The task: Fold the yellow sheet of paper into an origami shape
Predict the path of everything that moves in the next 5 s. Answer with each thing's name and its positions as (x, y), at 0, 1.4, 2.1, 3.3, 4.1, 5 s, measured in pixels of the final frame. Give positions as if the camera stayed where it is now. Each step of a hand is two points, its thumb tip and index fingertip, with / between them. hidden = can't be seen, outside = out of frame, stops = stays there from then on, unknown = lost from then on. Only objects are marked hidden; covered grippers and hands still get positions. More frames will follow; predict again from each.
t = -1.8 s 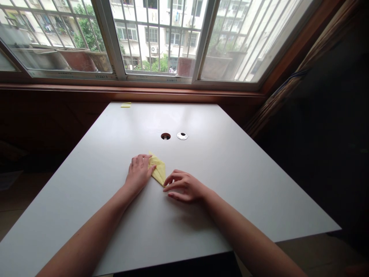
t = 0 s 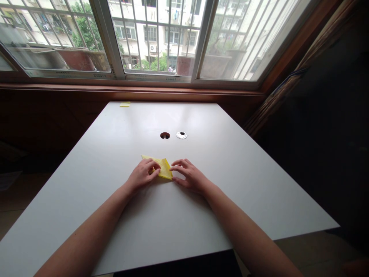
yellow origami paper: (162, 168) (165, 170) (166, 170) (163, 171) (163, 172) (171, 173)
left hand: (159, 170)/(159, 171) (165, 182)/(166, 174) (168, 183)/(165, 175) (158, 172)/(158, 168) (154, 165)/(151, 171) (161, 178)/(163, 167)
right hand: (174, 179)/(170, 172) (175, 176)/(176, 176) (175, 171)/(176, 174) (166, 187)/(162, 176) (166, 188)/(163, 177) (177, 183)/(170, 177)

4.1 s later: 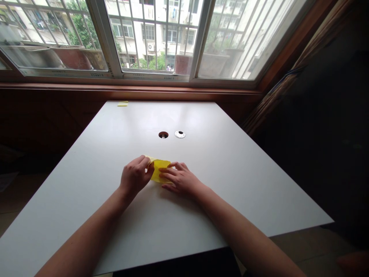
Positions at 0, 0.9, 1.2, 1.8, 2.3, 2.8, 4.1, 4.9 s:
yellow origami paper: (160, 171) (168, 172) (167, 172) (167, 172) (167, 172) (167, 171) (165, 174) (165, 175)
left hand: (151, 164)/(148, 170) (158, 177)/(161, 166) (158, 177)/(161, 168) (157, 175)/(160, 168) (158, 175)/(160, 169) (158, 174)/(159, 169) (158, 172)/(162, 164) (159, 175)/(169, 166)
right hand: (163, 187)/(160, 176) (174, 181)/(167, 176) (173, 184)/(164, 178) (172, 183)/(162, 176) (171, 183)/(163, 173) (176, 172)/(171, 169) (169, 185)/(165, 174) (170, 184)/(162, 172)

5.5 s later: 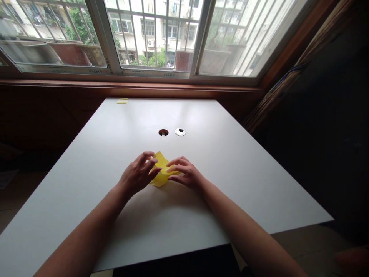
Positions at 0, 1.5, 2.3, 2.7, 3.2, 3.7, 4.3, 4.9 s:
yellow origami paper: (161, 170) (161, 172) (165, 164) (167, 166) (168, 165) (167, 169) (166, 173) (162, 169)
left hand: (158, 169)/(156, 164) (156, 168)/(158, 166) (150, 163)/(155, 157) (159, 169)/(160, 164) (158, 167)/(158, 166) (163, 179)/(165, 158) (169, 183)/(174, 165) (155, 168)/(162, 157)
right hand: (170, 180)/(168, 174) (172, 175)/(174, 175) (177, 170)/(178, 171) (174, 174)/(172, 172) (174, 169)/(173, 170) (169, 179)/(165, 174) (166, 186)/(163, 177) (167, 184)/(162, 181)

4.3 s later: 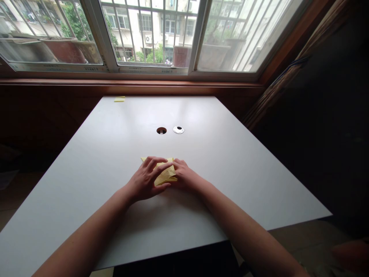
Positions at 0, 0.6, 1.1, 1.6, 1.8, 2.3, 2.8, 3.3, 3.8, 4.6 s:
yellow origami paper: (165, 172) (160, 168) (153, 167) (150, 166) (150, 166) (154, 166) (158, 165) (164, 164) (166, 166) (166, 168)
left hand: (167, 182)/(173, 164) (153, 167)/(160, 156) (140, 157)/(143, 157) unknown
right hand: (165, 185)/(162, 176) (165, 183)/(161, 180) (166, 182)/(163, 177) (169, 174)/(167, 172) (169, 172)/(168, 173) (171, 173)/(170, 174) (179, 170)/(177, 171) (182, 167)/(182, 168) (178, 171)/(177, 170) (177, 173)/(177, 164)

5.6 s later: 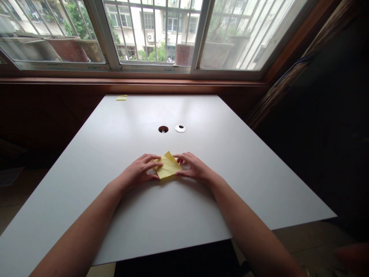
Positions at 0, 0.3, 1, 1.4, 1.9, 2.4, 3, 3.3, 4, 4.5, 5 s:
left hand: (158, 175)/(163, 166) (156, 173)/(164, 170) (160, 180)/(167, 169) (161, 185)/(168, 168) (161, 178)/(166, 171) (163, 177)/(162, 172) (162, 175)/(161, 173) (161, 174)/(161, 174) (161, 176)/(159, 154) (161, 176)/(161, 157) (161, 174)/(162, 168)
right hand: (177, 175)/(173, 159) (176, 175)/(172, 164) (175, 173)/(172, 171) (176, 173)/(177, 173) (179, 161)/(181, 164) (178, 162)/(182, 167) (180, 158)/(180, 166) (178, 162)/(177, 167) (170, 174)/(163, 168) (170, 170)/(171, 169) (174, 165)/(168, 165)

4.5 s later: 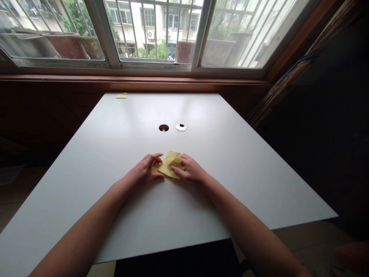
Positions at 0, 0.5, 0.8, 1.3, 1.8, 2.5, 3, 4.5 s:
left hand: (163, 175)/(163, 156) (162, 173)/(163, 168) (163, 172)/(159, 166) (162, 173)/(160, 164) (162, 174)/(159, 172) (162, 169)/(164, 162) (161, 170)/(167, 161) (168, 174)/(167, 153)
right hand: (172, 169)/(172, 169) (176, 165)/(170, 164) (173, 171)/(165, 166) (170, 178)/(168, 173) (170, 180)/(168, 173) (169, 179)/(161, 164) (169, 178)/(162, 164) (174, 171)/(173, 170)

